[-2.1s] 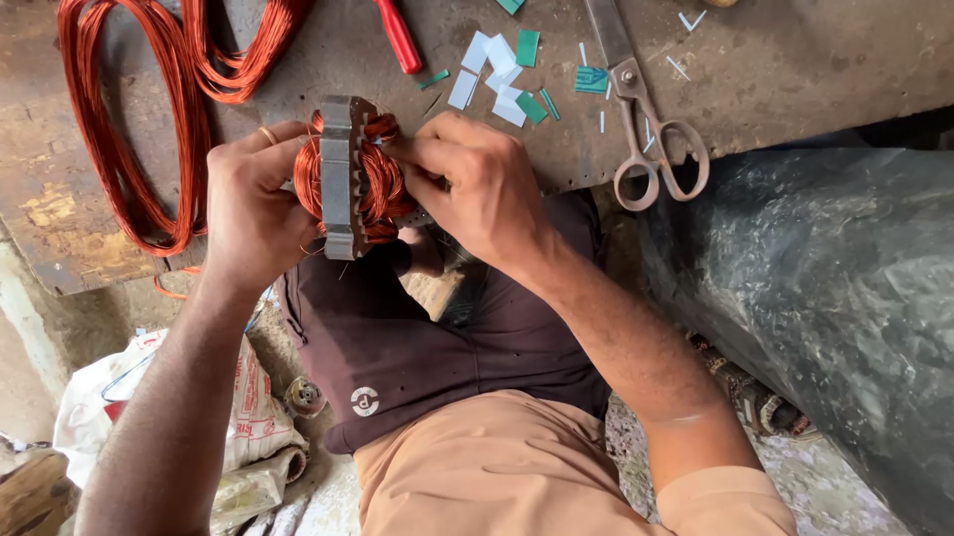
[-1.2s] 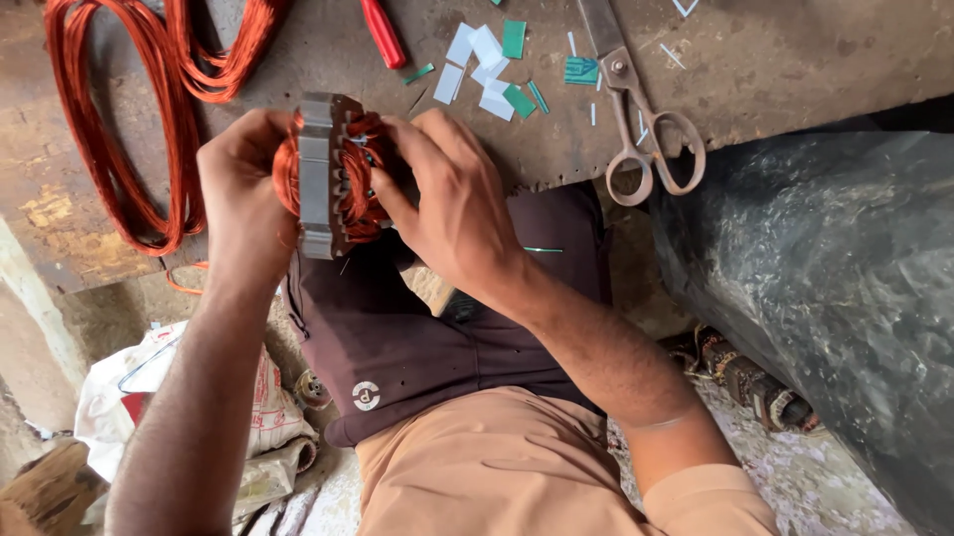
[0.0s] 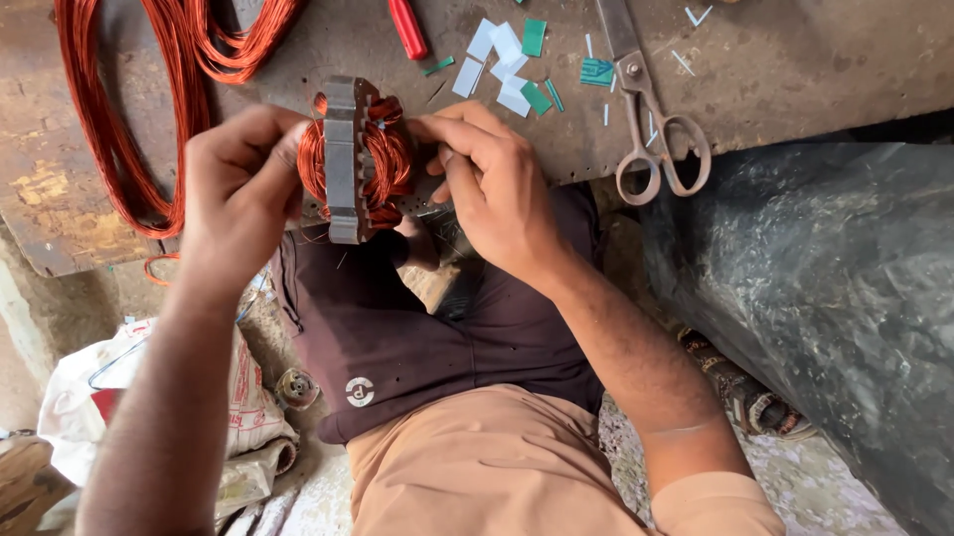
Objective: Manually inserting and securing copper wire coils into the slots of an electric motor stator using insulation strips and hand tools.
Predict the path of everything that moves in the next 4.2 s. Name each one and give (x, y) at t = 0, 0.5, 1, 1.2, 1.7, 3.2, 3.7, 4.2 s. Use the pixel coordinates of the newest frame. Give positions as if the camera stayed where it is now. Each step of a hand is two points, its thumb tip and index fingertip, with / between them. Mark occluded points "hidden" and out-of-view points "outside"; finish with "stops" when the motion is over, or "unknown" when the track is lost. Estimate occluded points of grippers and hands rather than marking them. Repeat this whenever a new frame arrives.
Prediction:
small white insulation paper piece: (481, 39) (481, 39) (481, 39) (481, 39) (481, 39) (481, 39) (481, 34) (500, 179)
left hand: (303, 130)/(323, 142) (340, 163)/(364, 166) (355, 151)/(351, 124) (352, 149)/(353, 129) (352, 147)/(349, 122) (371, 140)/(363, 90) (362, 135)/(300, 36) (257, 132)/(218, 108)
right hand: (452, 148)/(412, 120) (429, 194)/(415, 155) (411, 166)/(405, 129) (416, 148)/(419, 136) (407, 149)/(407, 130) (403, 162)/(403, 137) (483, 83)/(483, 30) (502, 202)/(500, 181)

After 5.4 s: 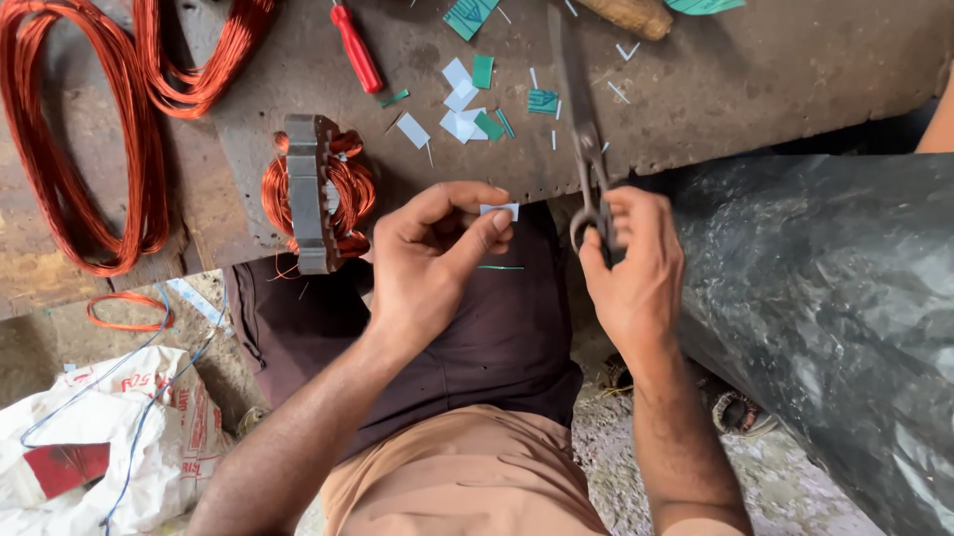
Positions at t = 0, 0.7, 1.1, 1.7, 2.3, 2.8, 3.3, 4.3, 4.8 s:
large metal scissors: (587, 143) (513, 278) (510, 279) (583, 123) stops
small white insulation paper piece: (499, 213) (501, 196) (495, 195) (503, 233) (501, 283) (431, 268) (349, 178) (346, 162) hidden
left hand: (500, 220)/(501, 198) (503, 205)/(506, 184) (499, 202)/(501, 183) (500, 240)/(498, 215) (492, 293)/(492, 270) (265, 312)/(274, 312) (321, 184)/(301, 131) (322, 183)/(305, 130) (319, 187)/(292, 137)
right hand: (592, 227)/(602, 196) (474, 330)/(495, 310) (475, 329)/(497, 318) (580, 212)/(602, 154) (506, 283)/(513, 266) (439, 284)/(436, 262) (367, 202)/(366, 187) (368, 182)/(357, 165) (352, 189)/(374, 162)

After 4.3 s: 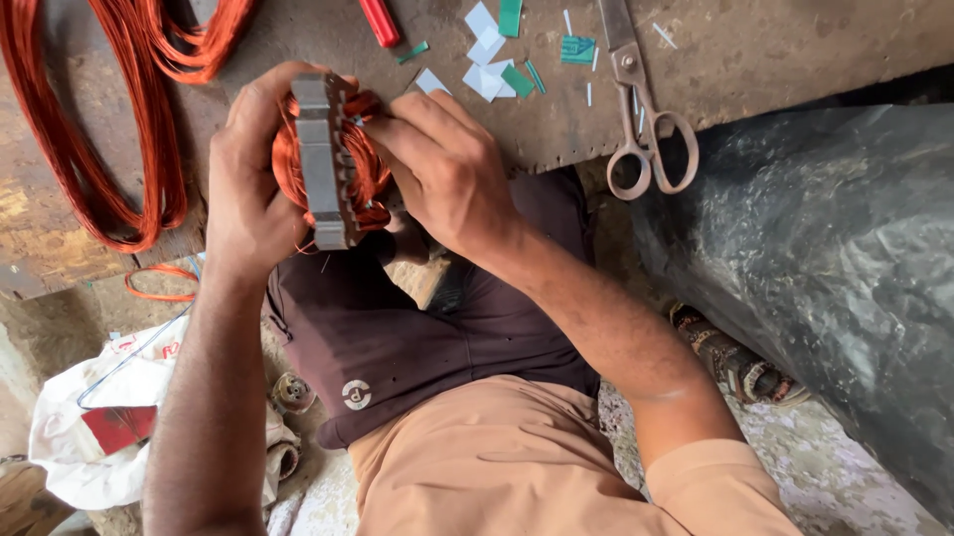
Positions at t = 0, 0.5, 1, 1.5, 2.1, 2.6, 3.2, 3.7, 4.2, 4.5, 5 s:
motor stator with copper windings: (326, 161) (312, 171) (318, 170) (317, 172) (313, 163) (296, 180) (267, 235) (234, 228) (271, 178) (281, 176) (291, 163)
left hand: (335, 144)/(313, 83) (332, 150)/(300, 92) (331, 152)/(308, 89) (292, 226)/(225, 150) (271, 111)/(280, 110) (281, 120)/(284, 105) (235, 145)/(270, 160) (227, 218)/(166, 157) (271, 159)/(220, 103) (279, 156)/(255, 116) (277, 132)/(259, 104)
right hand: (385, 142)/(372, 124) (368, 151)/(391, 119) (360, 138)/(388, 110) (426, 177)/(406, 170) (306, 250)/(319, 232) (328, 244)/(319, 228) (345, 277)/(340, 230) (365, 292)/(348, 287) (340, 235)/(300, 231) (332, 238)/(302, 240) (316, 242)/(325, 219)

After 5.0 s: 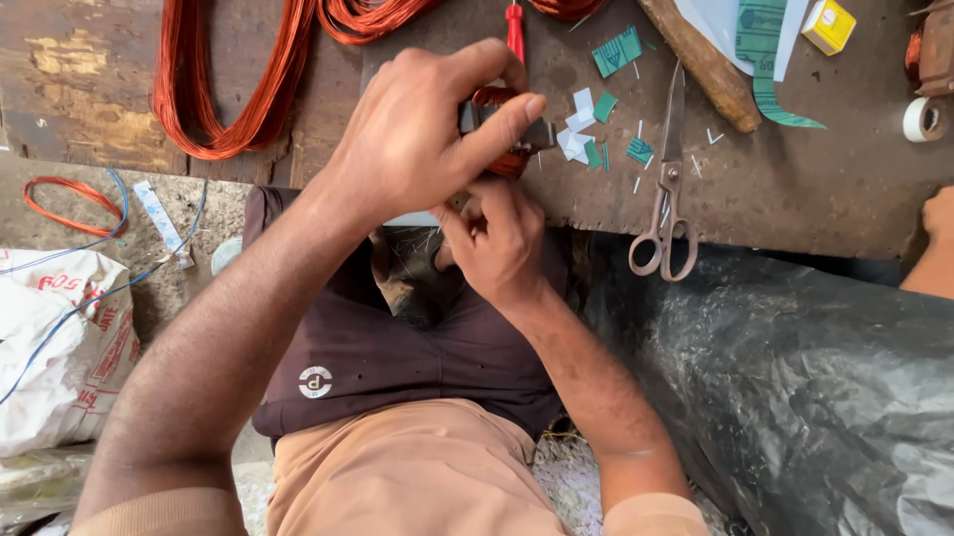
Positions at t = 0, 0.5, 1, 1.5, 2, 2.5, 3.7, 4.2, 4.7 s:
motor stator with copper windings: (501, 131) (502, 127) (505, 126) (516, 124) (517, 127) (511, 146) (470, 146) stops
left hand: (534, 106)/(506, 83) (533, 93)/(509, 83) (533, 86)/(509, 77) (555, 94)/(518, 76) (538, 94)/(522, 78) (532, 128)/(507, 56) (460, 229)/(432, 189) (460, 233)/(438, 190) (460, 229)/(440, 193)
right hand: (430, 202)/(459, 186) (433, 192)/(437, 187) (479, 211)/(471, 192) (481, 212)/(477, 184) (480, 239)/(486, 195) (457, 228)/(483, 185) (461, 222)/(478, 200) (459, 229)/(483, 209) (467, 226)/(481, 205)

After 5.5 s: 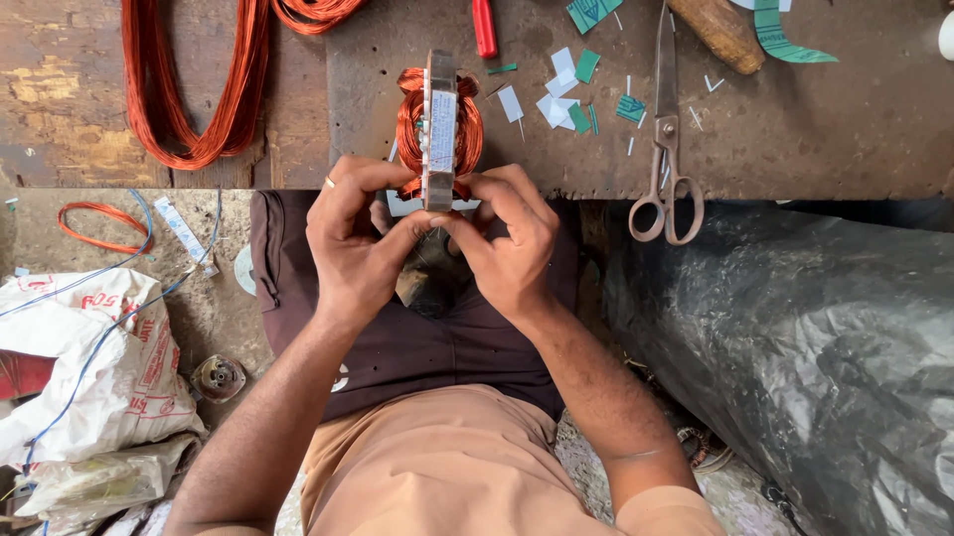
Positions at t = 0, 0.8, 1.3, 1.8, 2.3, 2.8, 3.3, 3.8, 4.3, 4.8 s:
left hand: (439, 212)/(409, 177) (442, 216)/(411, 186) (334, 161)/(337, 40) (399, 221)/(385, 140) (422, 203)/(410, 170) (385, 87)/(411, 132) (422, 122)/(415, 141) (396, 112)/(400, 143) (391, 106)/(405, 143) (402, 88)/(419, 123)
right hand: (439, 213)/(458, 186) (448, 214)/(461, 185) (501, 147)/(505, 62) (516, 165)/(513, 130) (472, 186)/(469, 167) (471, 155)/(468, 96) (482, 159)/(481, 103) (465, 166)/(472, 100) (475, 176)/(484, 128) (511, 158)/(508, 129)

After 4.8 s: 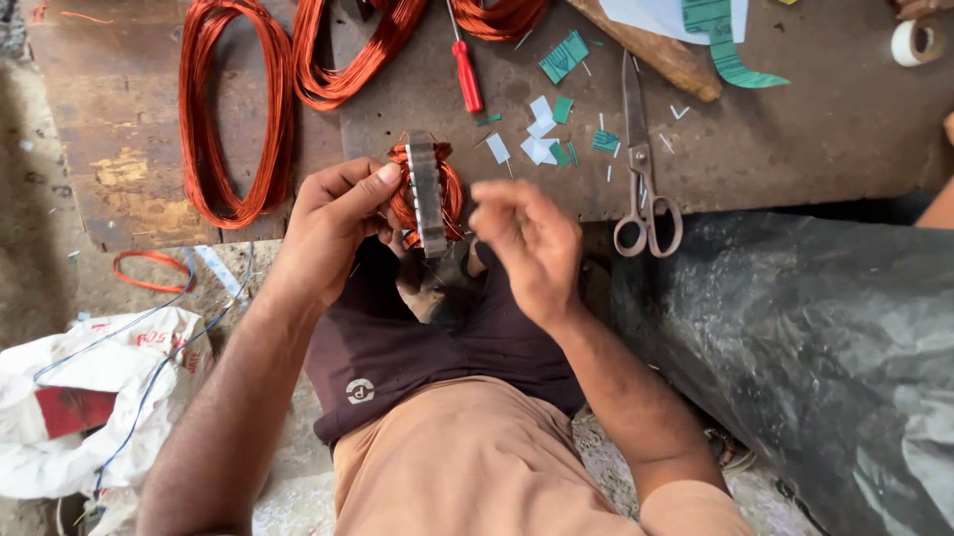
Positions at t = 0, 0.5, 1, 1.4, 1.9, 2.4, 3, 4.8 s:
motor stator with copper windings: (425, 192) (431, 191) (425, 197) (421, 195) (425, 194) (439, 191) (426, 195) (772, 302)
left hand: (387, 169)/(404, 194) (394, 165)/(414, 186) (388, 171)/(416, 187) (385, 166)/(419, 181) (398, 183)/(405, 202) (402, 172)/(418, 199) (197, 78)/(155, 61) unknown
right hand: (483, 218)/(479, 193) (553, 156)/(526, 163) (466, 215)/(473, 181) (458, 201)/(452, 180) (470, 201)/(458, 166) (476, 218)/(474, 189) (449, 264)/(493, 165) (775, 347)/(846, 320)

